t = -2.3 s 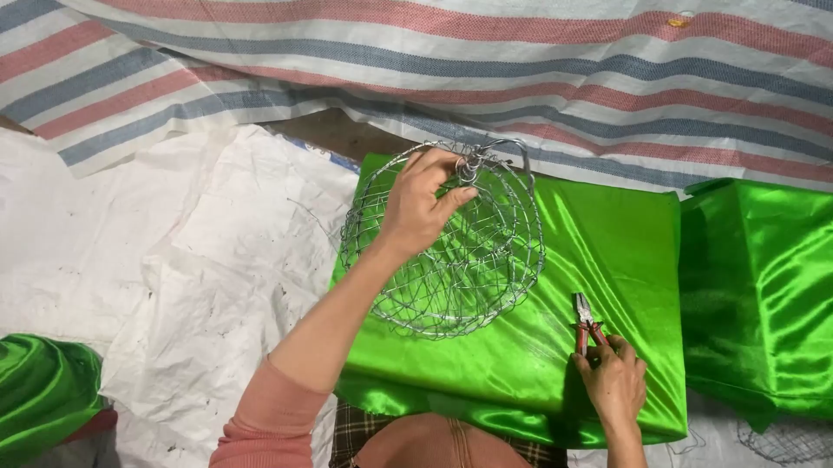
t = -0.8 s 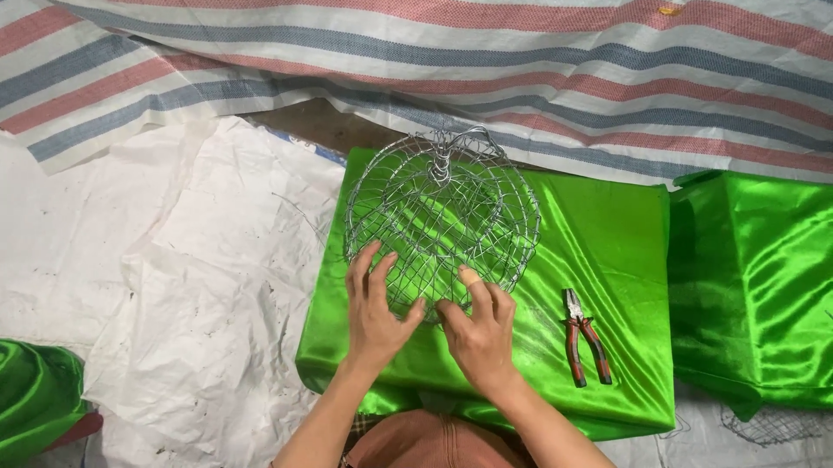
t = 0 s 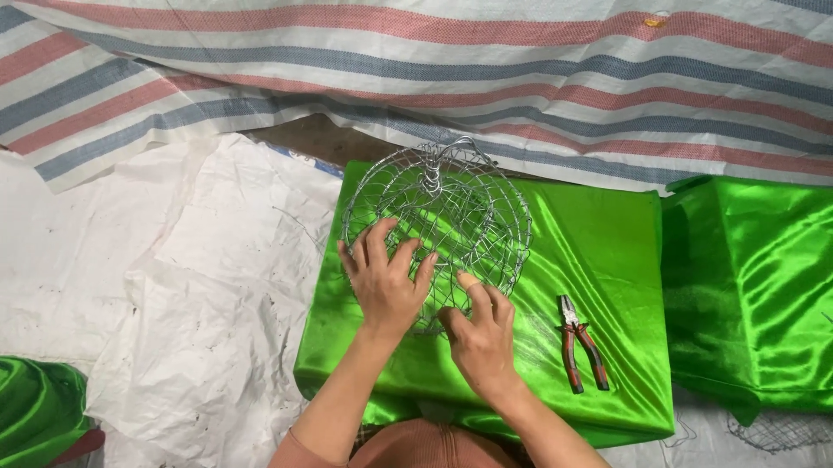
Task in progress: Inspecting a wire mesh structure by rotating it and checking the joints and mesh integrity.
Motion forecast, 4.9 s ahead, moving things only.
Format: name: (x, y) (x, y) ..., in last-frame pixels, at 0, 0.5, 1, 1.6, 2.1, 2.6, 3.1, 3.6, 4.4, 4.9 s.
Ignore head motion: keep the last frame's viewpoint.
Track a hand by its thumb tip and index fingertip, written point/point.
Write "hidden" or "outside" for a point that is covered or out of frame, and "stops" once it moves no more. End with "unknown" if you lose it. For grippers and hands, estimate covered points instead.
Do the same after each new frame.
wire mesh basket with hook: (437, 237) (437, 237) (439, 240) (439, 240) (436, 241) (441, 241) (456, 241) (456, 241) (452, 241) (449, 244)
left hand: (434, 251)/(415, 244) (420, 258)/(411, 240) (389, 330)/(376, 312) (377, 337)/(365, 319) (422, 341)/(386, 321) (418, 340)/(388, 321) (425, 354)/(418, 336) (443, 362)/(447, 336) (446, 351)/(451, 332) (447, 354)/(449, 335)
right hand: (445, 308)/(450, 318) (455, 334)/(460, 321) (557, 421)/(547, 427) (447, 359)/(443, 337) (441, 346)/(429, 329) (435, 332)/(443, 335) (478, 330)/(485, 319) (477, 344)/(467, 348) (461, 340)/(454, 333) (461, 341)/(454, 338)

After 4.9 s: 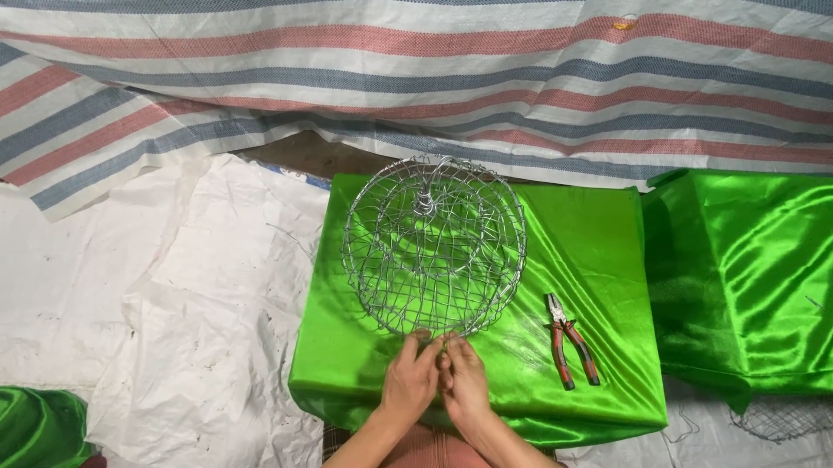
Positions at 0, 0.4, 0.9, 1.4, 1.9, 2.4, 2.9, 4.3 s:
left hand: (438, 356)/(439, 337) (432, 364)/(434, 342) (408, 332)/(385, 304) (454, 285)/(397, 230) (464, 294)/(410, 235) (464, 296)/(409, 236) (462, 295)/(409, 238) (467, 291)/(415, 234)
right hand: (452, 342)/(444, 339) (466, 347)/(455, 338) (479, 365)/(471, 354) (470, 359)/(465, 334) (468, 342)/(462, 323) (459, 316)/(448, 318) (486, 332)/(482, 322) (499, 339)/(497, 325)

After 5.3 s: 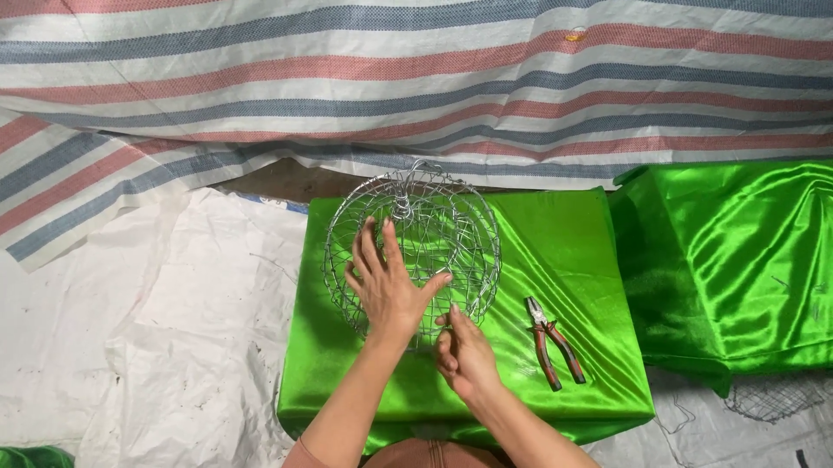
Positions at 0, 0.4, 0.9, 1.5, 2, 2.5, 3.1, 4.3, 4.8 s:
wire mesh basket with hook: (413, 260) (411, 261) (420, 292) (426, 289) (426, 289) (426, 289) (433, 288) (425, 309) (432, 297)
left hand: (450, 277)/(382, 219) (430, 209)/(411, 174) (436, 229)/(424, 223) (354, 346)/(321, 318) (340, 371)/(307, 354) (434, 292)/(365, 221) (425, 295)/(404, 237) (403, 375)/(368, 343) (431, 376)/(432, 372)
right hand: (454, 306)/(437, 318) (453, 307)/(436, 321) (524, 295)/(512, 280) (500, 379)/(510, 352) (447, 409)/(442, 400) (444, 411)/(439, 404) (444, 415)/(441, 408) (441, 410)/(440, 406) (440, 425)/(451, 382)

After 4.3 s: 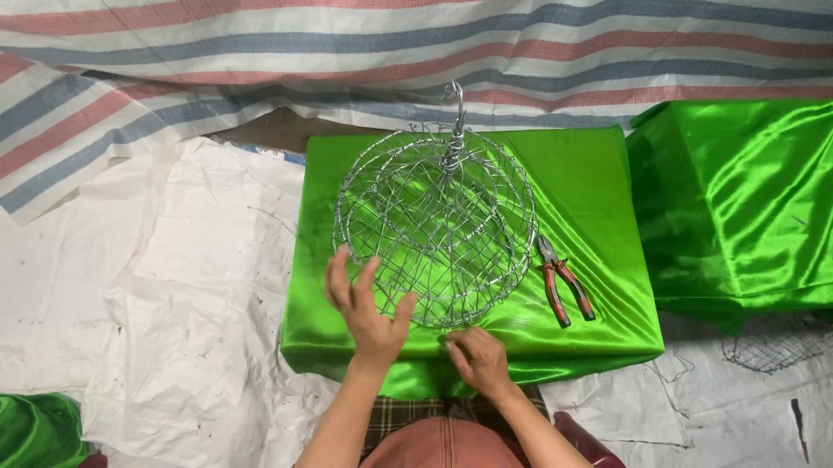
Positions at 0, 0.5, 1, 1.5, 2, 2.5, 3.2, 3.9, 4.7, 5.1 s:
wire mesh basket with hook: (435, 226) (442, 214) (442, 211) (438, 212) (439, 211) (440, 211) (438, 214) (437, 214) (447, 187) (444, 186)
left hand: (412, 294)/(374, 262) (440, 299)/(442, 294) (442, 293)/(443, 290) (449, 287)/(429, 289) (450, 287)/(429, 285) (443, 285)/(432, 281) (377, 284)/(363, 274) (341, 234)/(336, 217) (416, 206)/(409, 185) (438, 200)/(432, 187)
right hand: (447, 343)/(446, 341) (448, 351)/(459, 311) (444, 343)/(448, 308) (456, 341)/(455, 314) (453, 252)/(466, 255) (461, 246)/(468, 260) (510, 313)/(522, 296) (536, 229)/(541, 206) (473, 213)/(478, 207) (463, 213)/(467, 207)

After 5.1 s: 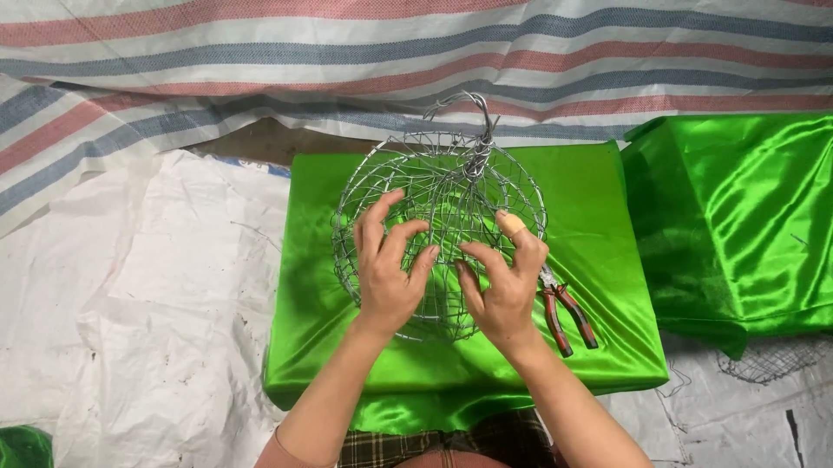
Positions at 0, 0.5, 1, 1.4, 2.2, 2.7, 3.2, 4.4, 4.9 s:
left hand: (433, 243)/(426, 228) (447, 225)/(451, 149) (445, 205)/(449, 158) (381, 205)/(382, 198) (383, 229)/(384, 221) (393, 222)/(380, 186) (394, 224)/(388, 201) (381, 251)/(378, 223) (415, 252)/(417, 229)
right hand: (460, 256)/(464, 250) (478, 211)/(495, 154) (435, 189)/(467, 135) (476, 248)/(489, 214) (467, 276)/(462, 273) (472, 279)/(462, 277) (472, 278)/(464, 274) (526, 304)/(543, 279) (466, 264)/(478, 263)

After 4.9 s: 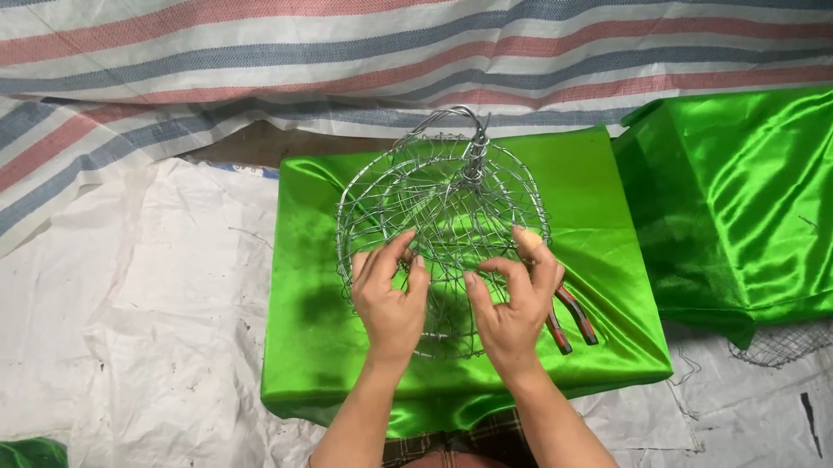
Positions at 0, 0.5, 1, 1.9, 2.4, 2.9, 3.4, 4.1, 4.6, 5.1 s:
wire mesh basket with hook: (444, 239) (438, 242) (451, 243) (447, 240) (448, 236) (429, 228) (423, 246) (419, 237) stops
left hand: (413, 259)/(414, 236) (412, 263)/(412, 242) (341, 301)/(323, 280) (379, 284)/(357, 242) (406, 241)/(389, 185) (435, 213)/(412, 157) (402, 249)/(394, 225) (412, 274)/(409, 249) (425, 280)/(414, 279) (428, 286)/(424, 274)
right hand: (466, 270)/(479, 268) (464, 253)/(476, 266) (567, 296)/(576, 278) (497, 320)/(510, 292) (486, 310)/(500, 285) (521, 245)/(514, 223) (522, 252)/(524, 229) (444, 298)/(455, 279) (440, 291)/(452, 272) (441, 293)/(443, 278)

